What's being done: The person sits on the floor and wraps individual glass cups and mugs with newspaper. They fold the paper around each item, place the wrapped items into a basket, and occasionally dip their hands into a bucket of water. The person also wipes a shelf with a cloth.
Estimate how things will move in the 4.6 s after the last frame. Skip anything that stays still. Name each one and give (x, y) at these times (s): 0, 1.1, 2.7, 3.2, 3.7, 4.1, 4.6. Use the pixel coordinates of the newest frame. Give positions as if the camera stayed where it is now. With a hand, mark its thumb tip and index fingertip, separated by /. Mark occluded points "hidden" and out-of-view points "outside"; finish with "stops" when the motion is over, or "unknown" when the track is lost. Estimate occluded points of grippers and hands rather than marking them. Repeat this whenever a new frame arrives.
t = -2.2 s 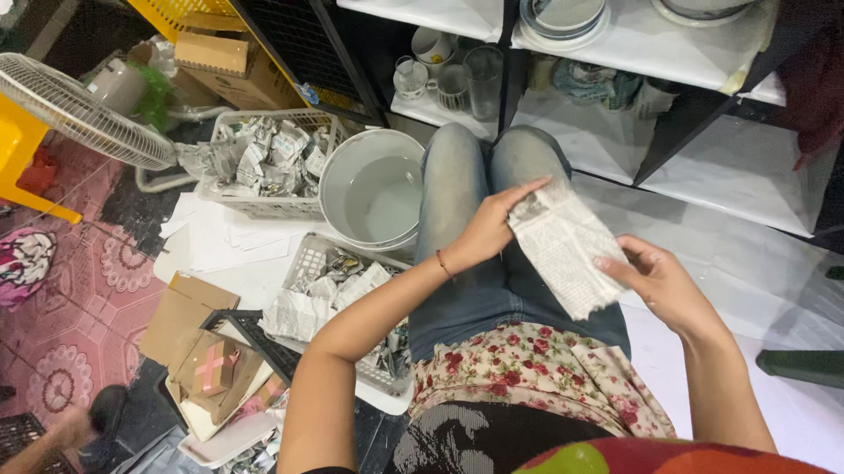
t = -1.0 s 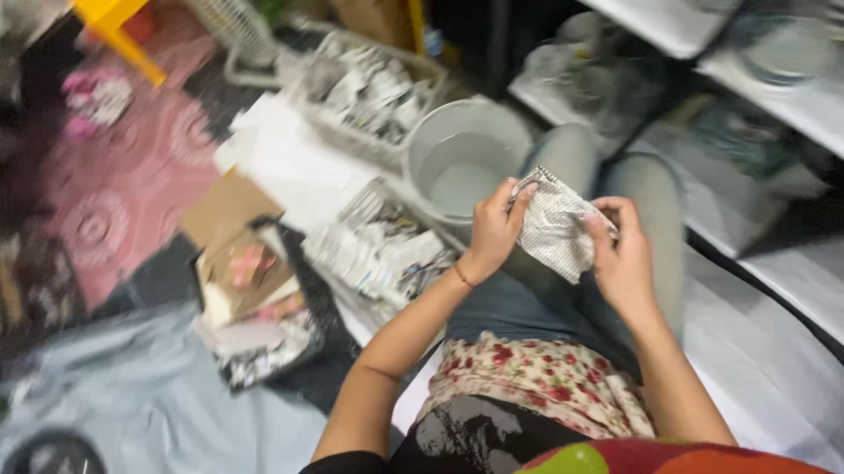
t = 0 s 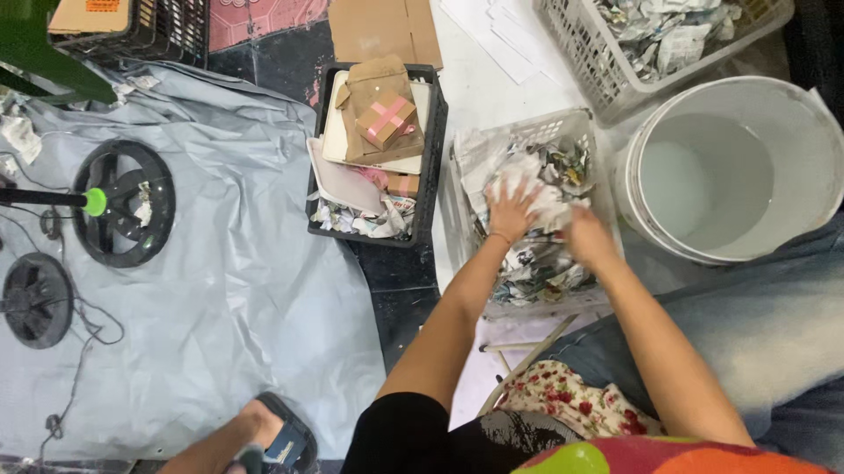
folded newspaper piece: (534, 192) (548, 213) stops
left hand: (541, 212)/(540, 185) (827, 382)/(836, 369) unknown
right hand: (566, 232)/(571, 212) outside/(830, 351) outside outside outside outside outside

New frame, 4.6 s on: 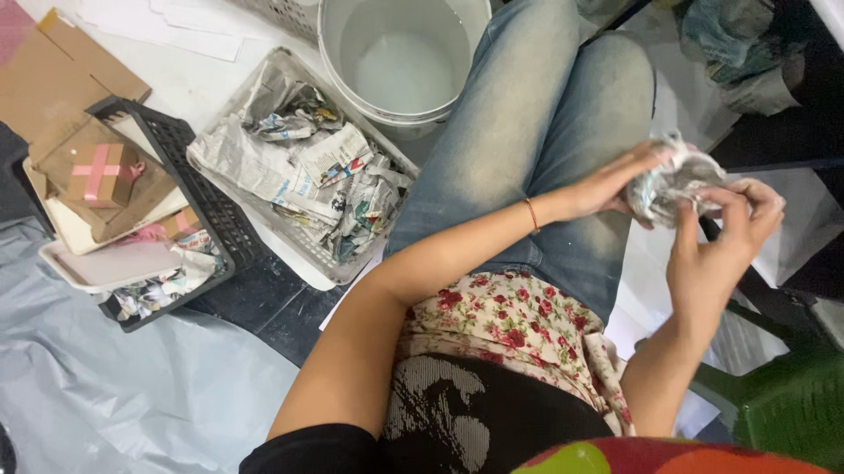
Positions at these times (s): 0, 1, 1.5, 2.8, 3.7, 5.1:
newspaper sheet with blue headline: (675, 184) (659, 221) (684, 211) (681, 201) (750, 104) (665, 31)
blue and white checkered bowl: hidden (668, 230) (690, 206) (668, 215) outside outside
left hand: (652, 156)/(670, 139) (653, 190)/(661, 173) (654, 164)/(669, 165) (638, 162)/(657, 160) (650, 71)/(656, 70) (790, 22)/outside
right hand: (682, 208)/(696, 205) (694, 225)/(711, 235) (748, 250)/(757, 252) (689, 251)/(716, 242) (756, 214)/(790, 198) outside

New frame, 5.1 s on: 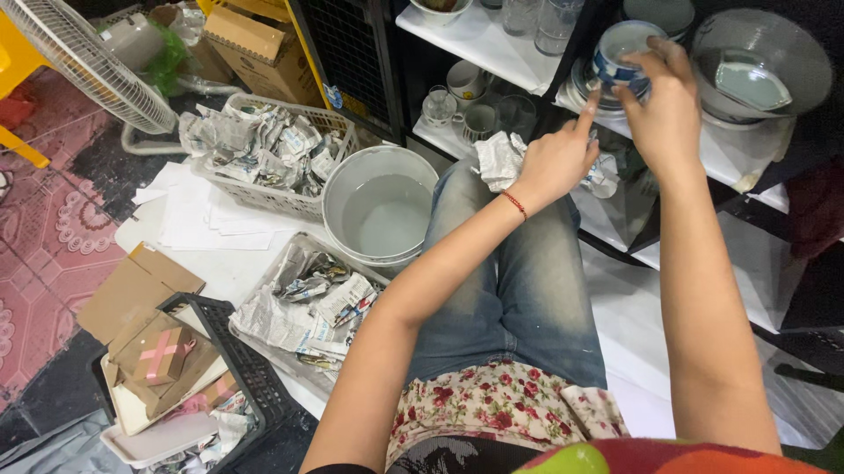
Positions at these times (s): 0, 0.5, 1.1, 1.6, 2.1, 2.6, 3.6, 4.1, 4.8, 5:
newspaper sheet with blue headline: (527, 163) (573, 178) (584, 232) (582, 263) (561, 267) (577, 230) (647, 171) (582, 243) (537, 237) (526, 241)
blue and white checkered bowl: (628, 58) (645, 69) stops
left hand: (597, 146)/(591, 86) (565, 146)/(585, 128) (487, 194)/(536, 199) (484, 238)/(497, 238) (485, 226)/(492, 238) (565, 209)/(581, 199) (554, 264)/(566, 220) (542, 245)/(574, 203) (506, 237)/(530, 234) (501, 247)/(513, 245)
right hand: (622, 94)/(630, 63) (647, 184)/(680, 153) (622, 253)/(636, 243) (624, 293)/(624, 274) (638, 314)/(630, 316) (646, 281)/(664, 243) (686, 156)/(702, 135) (613, 288)/(616, 276) (538, 322)/(538, 283) (547, 313)/(532, 287)

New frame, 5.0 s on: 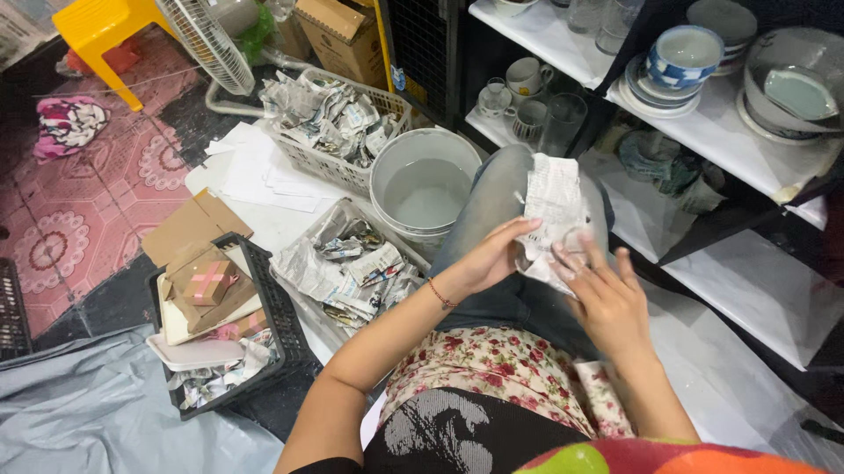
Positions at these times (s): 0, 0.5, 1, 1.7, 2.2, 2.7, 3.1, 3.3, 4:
newspaper sheet with blue headline: (557, 221) (456, 233) (383, 215) (339, 226) (335, 238) (342, 265) stops
left hand: (532, 222)/(544, 223) (449, 245)/(450, 226) (367, 223)/(364, 213) (311, 210)/(312, 214) (305, 231)/(307, 234) (317, 296)/(303, 280) (340, 292)/(325, 284) (345, 290)/(335, 281) (391, 199)/(397, 183)
right hand: (566, 292)/(557, 261) (473, 219)/(481, 221) (399, 191)/(403, 206) (330, 197)/(346, 207) (335, 210)/(347, 220) (368, 266)/(373, 258) (373, 269)/(377, 263) (372, 267)/(376, 262) (410, 208)/(406, 200)

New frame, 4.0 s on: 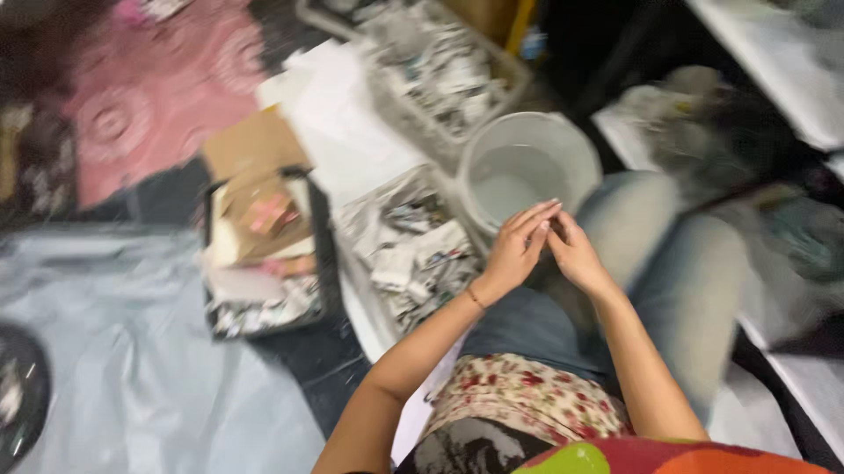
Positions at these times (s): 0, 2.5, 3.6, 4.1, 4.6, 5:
torn newspaper piece with photo: hidden outside (794, 355) (790, 342) (762, 327) (692, 295)
small clear glass: hidden hidden hidden hidden (678, 285) (635, 272)
right hand: (545, 228)/(539, 213) outside (828, 361)/(839, 340) outside (811, 344)/(802, 331) (685, 294)/(691, 289)

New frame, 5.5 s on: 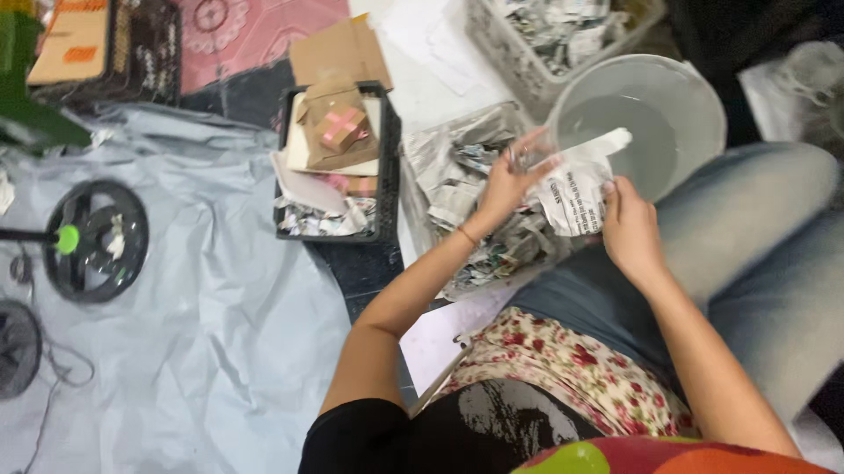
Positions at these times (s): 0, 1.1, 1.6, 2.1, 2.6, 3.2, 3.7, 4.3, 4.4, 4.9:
torn newspaper piece with photo: (580, 188) (480, 200) (468, 201) stops
small clear glass: (518, 159) hidden hidden (564, 176) outside hidden hidden hidden hidden hidden
left hand: (558, 170)/(551, 135) (464, 212)/(460, 186) (489, 232)/(490, 207) (562, 196)/(555, 150) outside outside outside outside outside outside
right hand: (607, 187)/(606, 191) (526, 214)/(532, 206) (529, 217)/(533, 208) (548, 185)/(561, 164) outside outside outside outside outside outside

